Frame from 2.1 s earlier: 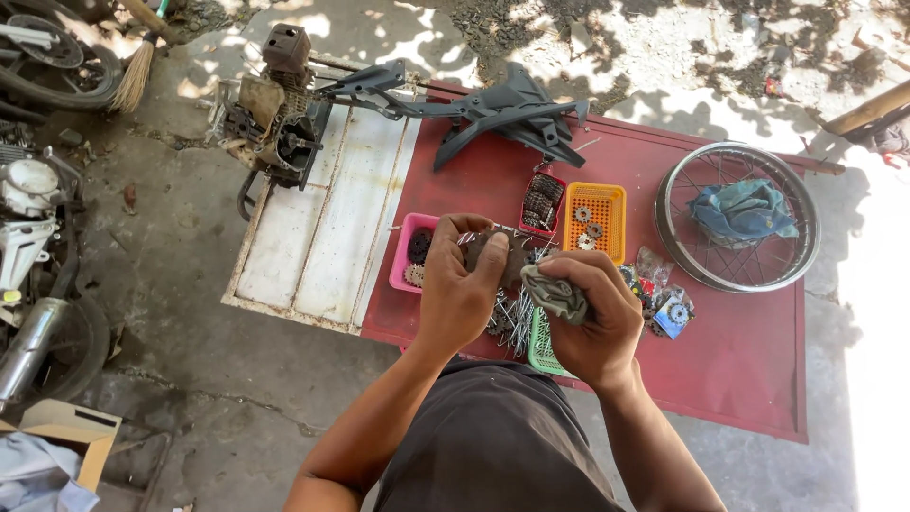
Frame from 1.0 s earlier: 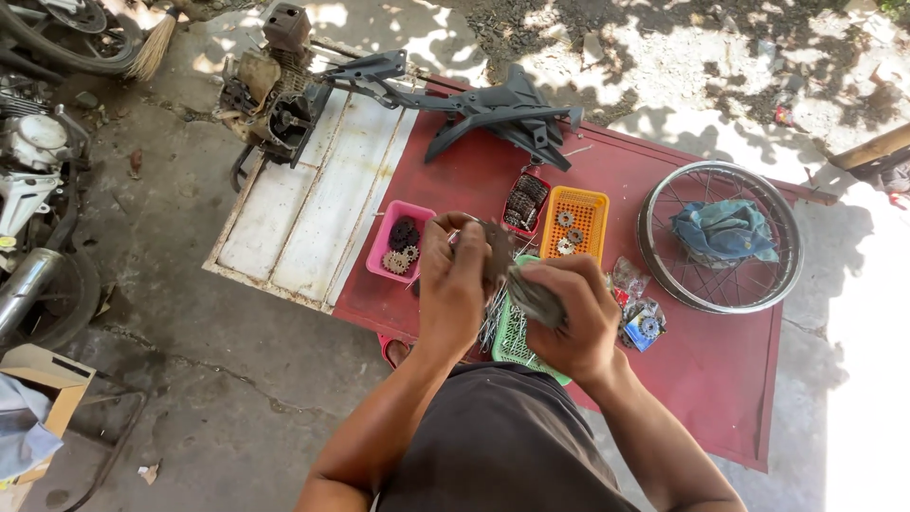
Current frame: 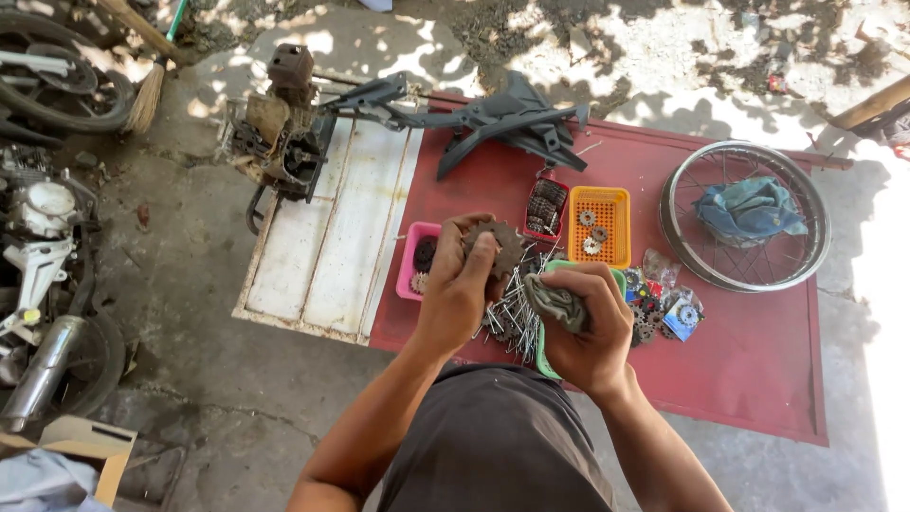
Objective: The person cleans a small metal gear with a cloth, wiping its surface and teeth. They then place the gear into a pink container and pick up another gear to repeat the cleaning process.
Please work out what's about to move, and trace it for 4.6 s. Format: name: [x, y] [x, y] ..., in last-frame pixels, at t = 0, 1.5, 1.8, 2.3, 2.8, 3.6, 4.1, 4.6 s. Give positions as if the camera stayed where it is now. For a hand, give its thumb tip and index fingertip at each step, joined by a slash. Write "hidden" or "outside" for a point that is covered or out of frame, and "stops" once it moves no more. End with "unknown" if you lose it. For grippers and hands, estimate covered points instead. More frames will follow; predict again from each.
small metal gear: [493, 247] [498, 249] [491, 248] [530, 251] [511, 241] [507, 241] [532, 254] [521, 255]
grey-green cloth: [556, 302] [561, 284] [545, 287] [618, 285] [606, 283] [570, 285] [626, 287] [611, 297]
left hand: [484, 235]/[493, 218] [510, 235]/[505, 220] [492, 228]/[497, 220] [531, 233]/[529, 228] [514, 229]/[498, 223] [491, 224]/[507, 212] [542, 241]/[536, 229] [513, 244]/[518, 220]
right hand: [535, 285]/[542, 276] [542, 267]/[551, 264] [546, 278]/[532, 263] [600, 266]/[601, 260] [592, 269]/[591, 264] [550, 265]/[554, 260] [610, 273]/[610, 267] [588, 284]/[593, 275]

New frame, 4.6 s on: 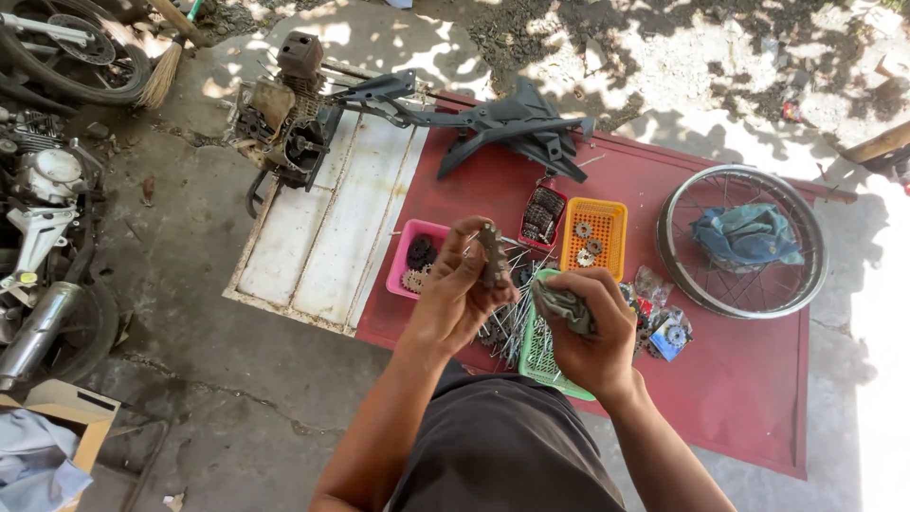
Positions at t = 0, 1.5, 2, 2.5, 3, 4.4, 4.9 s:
small metal gear: [491, 256] [485, 285] [410, 253] [409, 233] [419, 237] stops
small metal gear: hidden [459, 278] [459, 278] [463, 280] [467, 282] [374, 269] [266, 317]
grey-green cloth: [563, 306] [513, 293] [456, 285] [446, 271] [487, 307] [390, 296] [285, 313]
left hand: [476, 246]/[483, 221] [479, 270]/[496, 266] [433, 292]/[429, 286] [419, 273]/[418, 272] [469, 298]/[464, 283] [352, 262]/[371, 229] [254, 315]/[268, 278]
right hand: [542, 291]/[548, 283] [515, 296]/[490, 279] [450, 290]/[448, 279] [443, 274]/[444, 271] [483, 306]/[487, 304] [396, 284]/[362, 284] [291, 299]/[251, 317]

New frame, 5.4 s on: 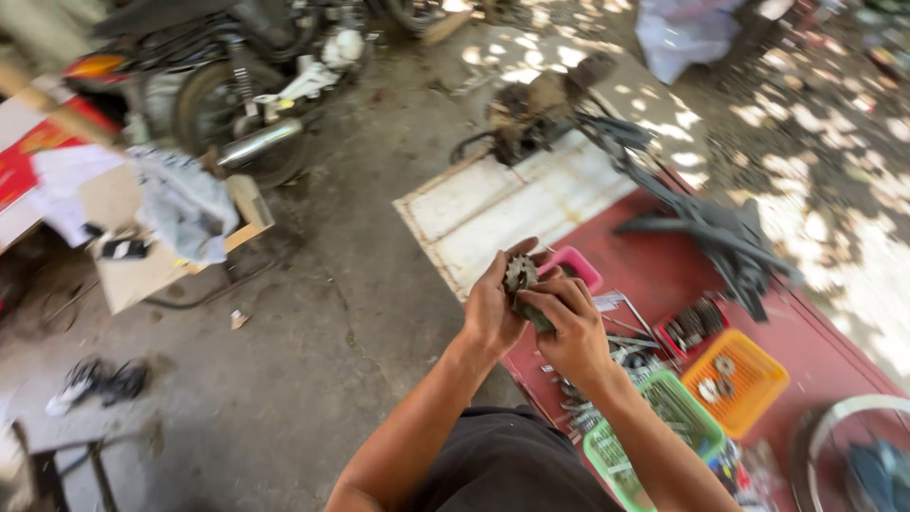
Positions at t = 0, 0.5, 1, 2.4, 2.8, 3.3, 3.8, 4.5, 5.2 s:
small metal gear: [519, 274] [681, 373] [723, 399] [773, 434] [726, 430] [698, 372] [697, 358] [808, 435] [773, 402]
grey-green cloth: [535, 311] [677, 402] [718, 422] [743, 469] [790, 465] [773, 437] [743, 425] [820, 494] [803, 478]
left hand: [496, 251]/[530, 236] [653, 330]/[707, 342] [700, 356]/[740, 372] [750, 381]/[805, 407] [705, 378]/[701, 391] [699, 353]/[698, 358] [711, 359]/[715, 348] [791, 388]/[799, 420] [776, 374]/[772, 392]
right hand: [542, 302]/[516, 292] [681, 398]/[675, 378] [730, 427]/[729, 402] [741, 453]/[741, 436] [792, 461]/[796, 440] [743, 407]/[760, 404] [734, 398]/[740, 395] [815, 476]/[808, 462] [803, 456]/[797, 438]

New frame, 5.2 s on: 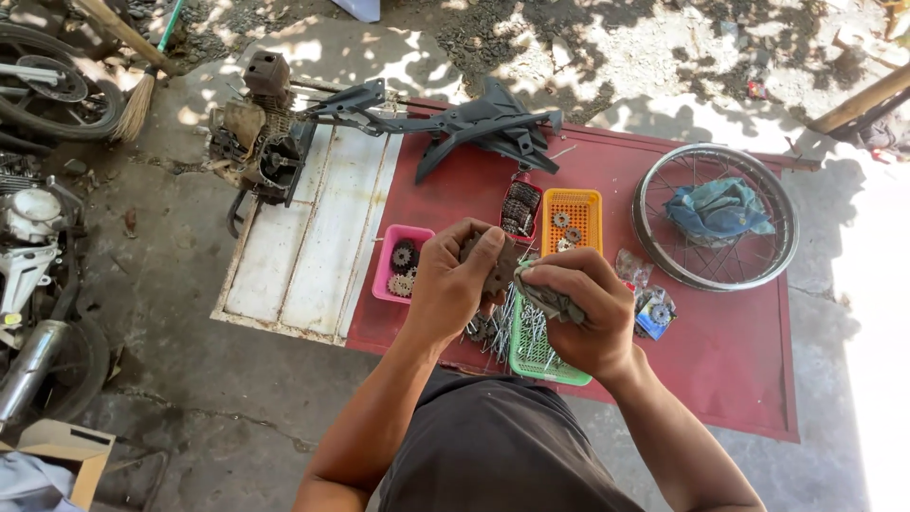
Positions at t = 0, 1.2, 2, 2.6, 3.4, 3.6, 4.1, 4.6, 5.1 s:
small metal gear: [491, 262] [542, 258] [500, 256] [460, 258] [539, 277] [546, 277] [494, 252] [469, 247] [502, 247]
grey-green cloth: [549, 297] [605, 292] [554, 284] [485, 310] [615, 305] [612, 311] [543, 299] [516, 308] [554, 281]
left hand: [494, 232]/[506, 245] [524, 227]/[542, 252] [493, 233]/[497, 236] [450, 235]/[467, 232] [533, 255]/[526, 248] [528, 249]/[547, 251] [478, 226]/[500, 227] [470, 231]/[474, 226] [489, 225]/[506, 229]
right hand: [546, 278]/[522, 275] [597, 269]/[577, 271] [550, 261]/[528, 261] [483, 286]/[465, 278] [610, 283]/[587, 282] [605, 287]/[581, 290] [547, 277]/[515, 269] [515, 287]/[492, 280] [553, 266]/[533, 258]

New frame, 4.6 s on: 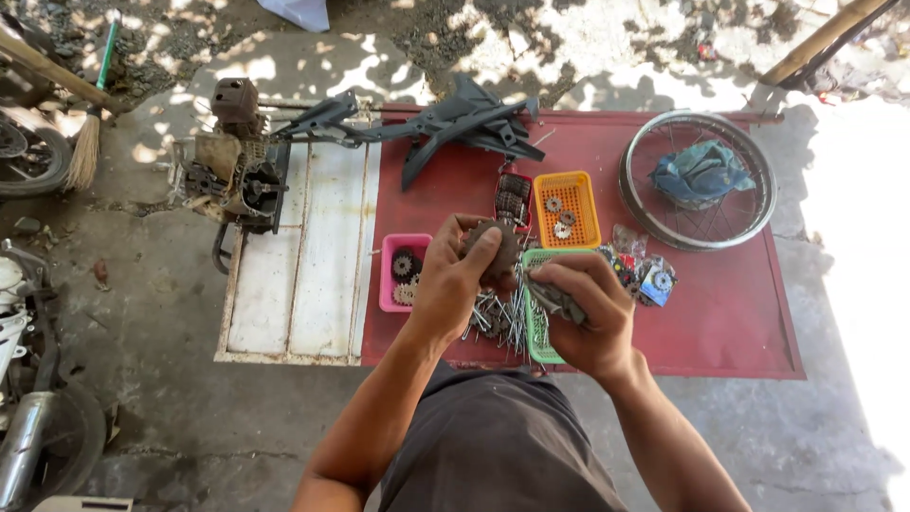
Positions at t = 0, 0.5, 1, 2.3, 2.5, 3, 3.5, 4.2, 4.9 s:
small metal gear: [492, 247] [525, 242] [546, 242] [529, 229] [531, 234] [504, 239] [469, 241] [558, 253] [517, 256]
grey-green cloth: [556, 299] [583, 266] [621, 265] [592, 255] [615, 243] [559, 270] [530, 285] [634, 272] [574, 285]
left hand: [491, 231]/[492, 226] [509, 223]/[526, 224] [546, 234]/[548, 228] [504, 196]/[525, 220] [506, 204]/[532, 227] [491, 210]/[502, 211] [464, 215]/[469, 212] [542, 223]/[542, 228] [507, 228]/[518, 235]
right hand: [549, 278]/[529, 275] [579, 252]/[561, 248] [610, 244]/[594, 247] [592, 238]/[565, 237] [616, 230]/[591, 231] [565, 248]/[534, 250] [530, 267]/[504, 262] [617, 254]/[604, 257] [571, 264]/[548, 268]

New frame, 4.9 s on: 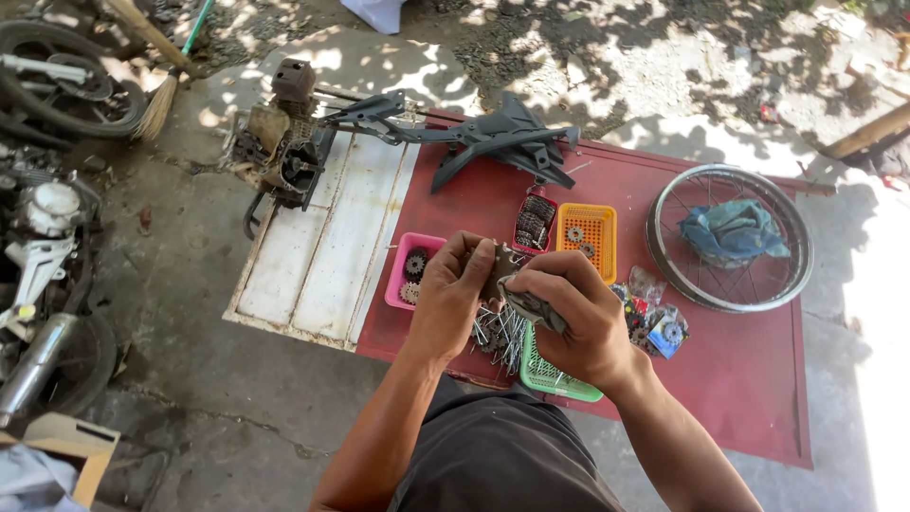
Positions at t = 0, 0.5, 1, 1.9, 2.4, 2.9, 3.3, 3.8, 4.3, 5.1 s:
small metal gear: [495, 270] [457, 254] [509, 257] [491, 256] [468, 251] [497, 256] [513, 264] [505, 267] [458, 251] [516, 259]
grey-green cloth: [533, 307] [496, 308] [561, 290] [539, 278] [499, 294] [557, 294] [579, 291] [565, 296] [513, 298] [582, 284]
left hand: [488, 242]/[500, 251] [440, 226]/[457, 245] [495, 235]/[511, 232] [472, 221]/[485, 253] [458, 225]/[482, 228] [489, 236]/[495, 229] [497, 248]/[504, 240] [497, 251]/[507, 240] [457, 234]/[463, 220] [511, 242]/[503, 231]
right hand: [537, 287]/[509, 285] [500, 286]/[474, 278] [553, 265]/[536, 264] [541, 273]/[522, 262] [506, 272]/[476, 265] [545, 271]/[532, 270] [580, 283]/[561, 278] [559, 273]/[537, 274] [500, 272]/[492, 270] [577, 265]/[555, 264]

